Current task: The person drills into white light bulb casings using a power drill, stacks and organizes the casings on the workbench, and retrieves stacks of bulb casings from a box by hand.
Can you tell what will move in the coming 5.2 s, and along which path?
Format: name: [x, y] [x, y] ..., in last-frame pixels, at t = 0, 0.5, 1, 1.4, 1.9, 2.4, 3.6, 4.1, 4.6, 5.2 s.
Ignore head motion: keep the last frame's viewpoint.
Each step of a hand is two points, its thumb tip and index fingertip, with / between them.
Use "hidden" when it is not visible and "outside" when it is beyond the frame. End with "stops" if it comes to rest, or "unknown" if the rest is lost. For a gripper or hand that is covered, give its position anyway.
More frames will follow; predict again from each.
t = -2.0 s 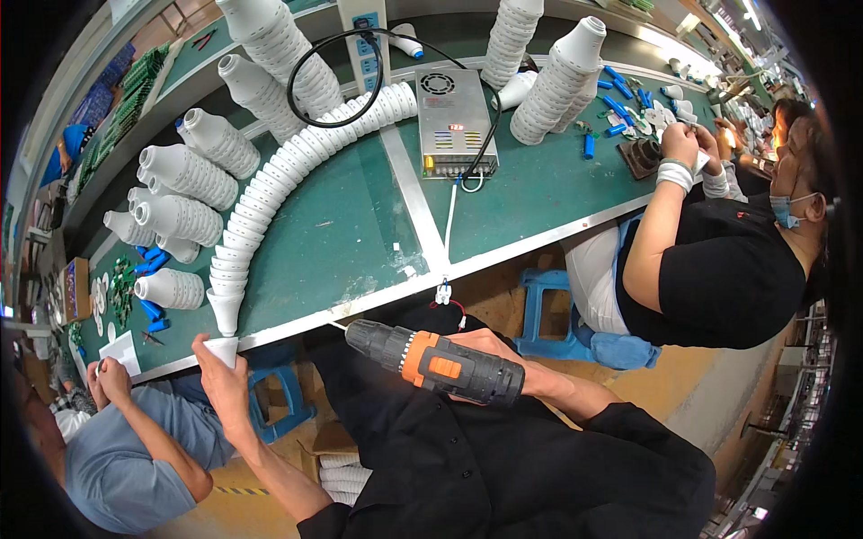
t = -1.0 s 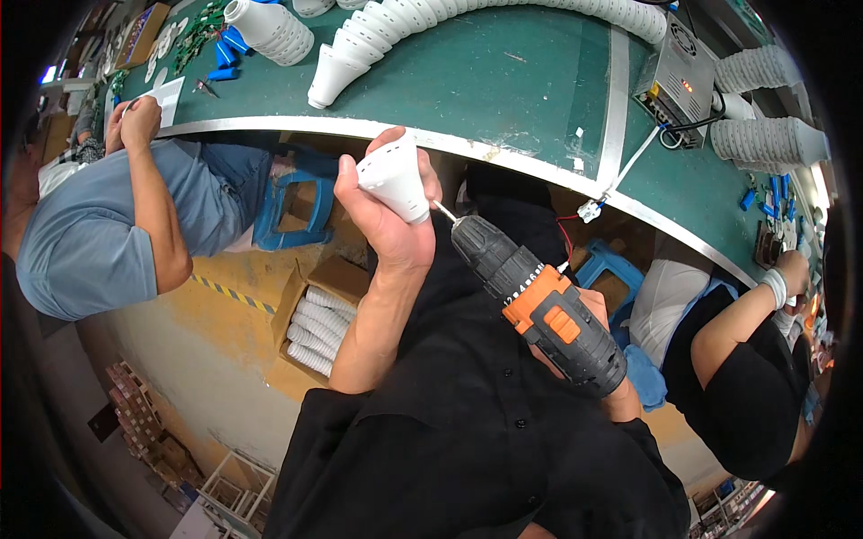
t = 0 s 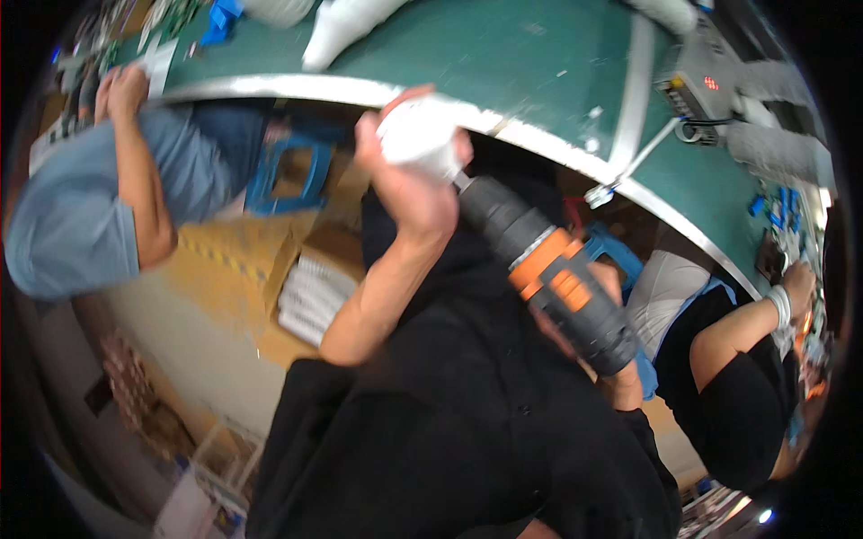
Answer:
orange and black power drill: [550, 274] [572, 245] [544, 291] [541, 295] [541, 292] [536, 294] [510, 295] [509, 294] [533, 293] [532, 288]
white bulb casing: [419, 139] [436, 123] [422, 151] [409, 154] [411, 153] [409, 154] [387, 161] [378, 162] [415, 151] [417, 147]
left hand: [356, 123]/[430, 91] [375, 104]/[438, 81] [367, 136]/[429, 103] [352, 146]/[415, 103] [353, 146]/[417, 104] [352, 147]/[414, 105] [332, 150]/[384, 105] [321, 151]/[367, 108] [360, 140]/[422, 98] [362, 139]/[425, 99]
right hand: [541, 309]/[543, 279] [546, 288]/[549, 257] [532, 320]/[533, 290] [529, 324]/[530, 294] [527, 327]/[530, 301] [528, 321]/[531, 300] [516, 319]/[522, 299] [520, 326]/[524, 299] [528, 321]/[534, 302] [527, 319]/[536, 300]

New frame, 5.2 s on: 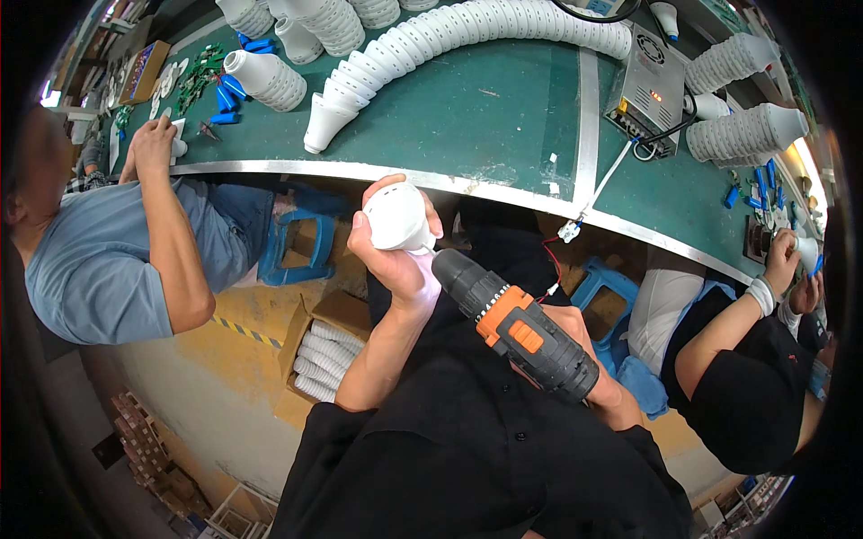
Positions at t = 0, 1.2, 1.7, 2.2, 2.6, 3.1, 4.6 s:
orange and black power drill: [514, 323] [511, 316] [530, 325] [531, 342] [560, 356] [581, 384] [595, 343]
white bulb casing: [399, 218] [417, 211] [451, 199] [439, 188] [524, 190] [713, 218] [729, 201]
left hand: [354, 216]/[401, 177] [365, 198]/[415, 163] [397, 177]/[455, 153] [382, 162]/[444, 140] [471, 131]/[515, 131] [677, 213]/[713, 179] [359, 193]/[360, 187]
right hand: [513, 351]/[518, 334] [516, 350]/[515, 324] [526, 358]/[534, 335] [529, 371]/[537, 349] [543, 386]/[552, 372] [566, 415]/[578, 397] [564, 362]/[575, 331]

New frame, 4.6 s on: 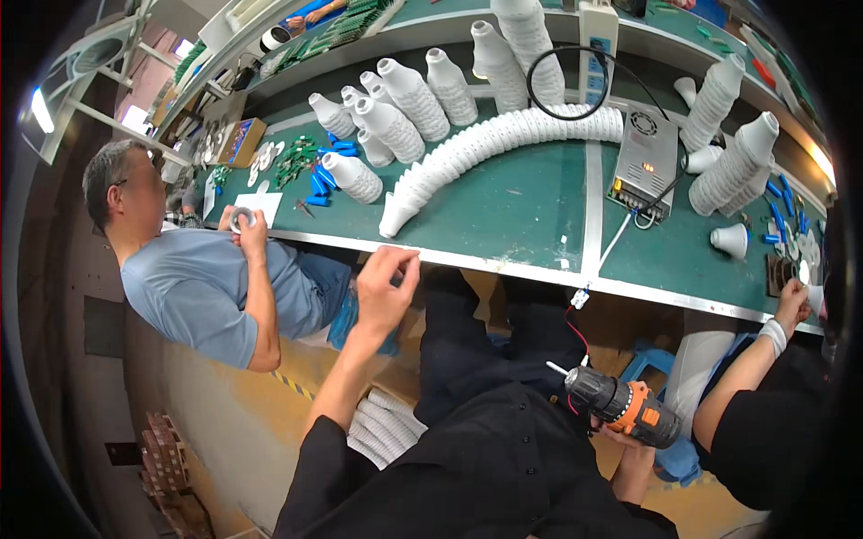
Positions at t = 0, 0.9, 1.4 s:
orange and black power drill: [624, 407] [598, 388] [579, 342]
white bulb casing: [374, 115] [370, 114] [365, 95]
left hand: [415, 266]/[416, 261] [369, 122]/[368, 96] [351, 118]/[333, 107]
right hand: [594, 427]/[605, 396] [594, 414]/[565, 387] [565, 376]/[551, 349]

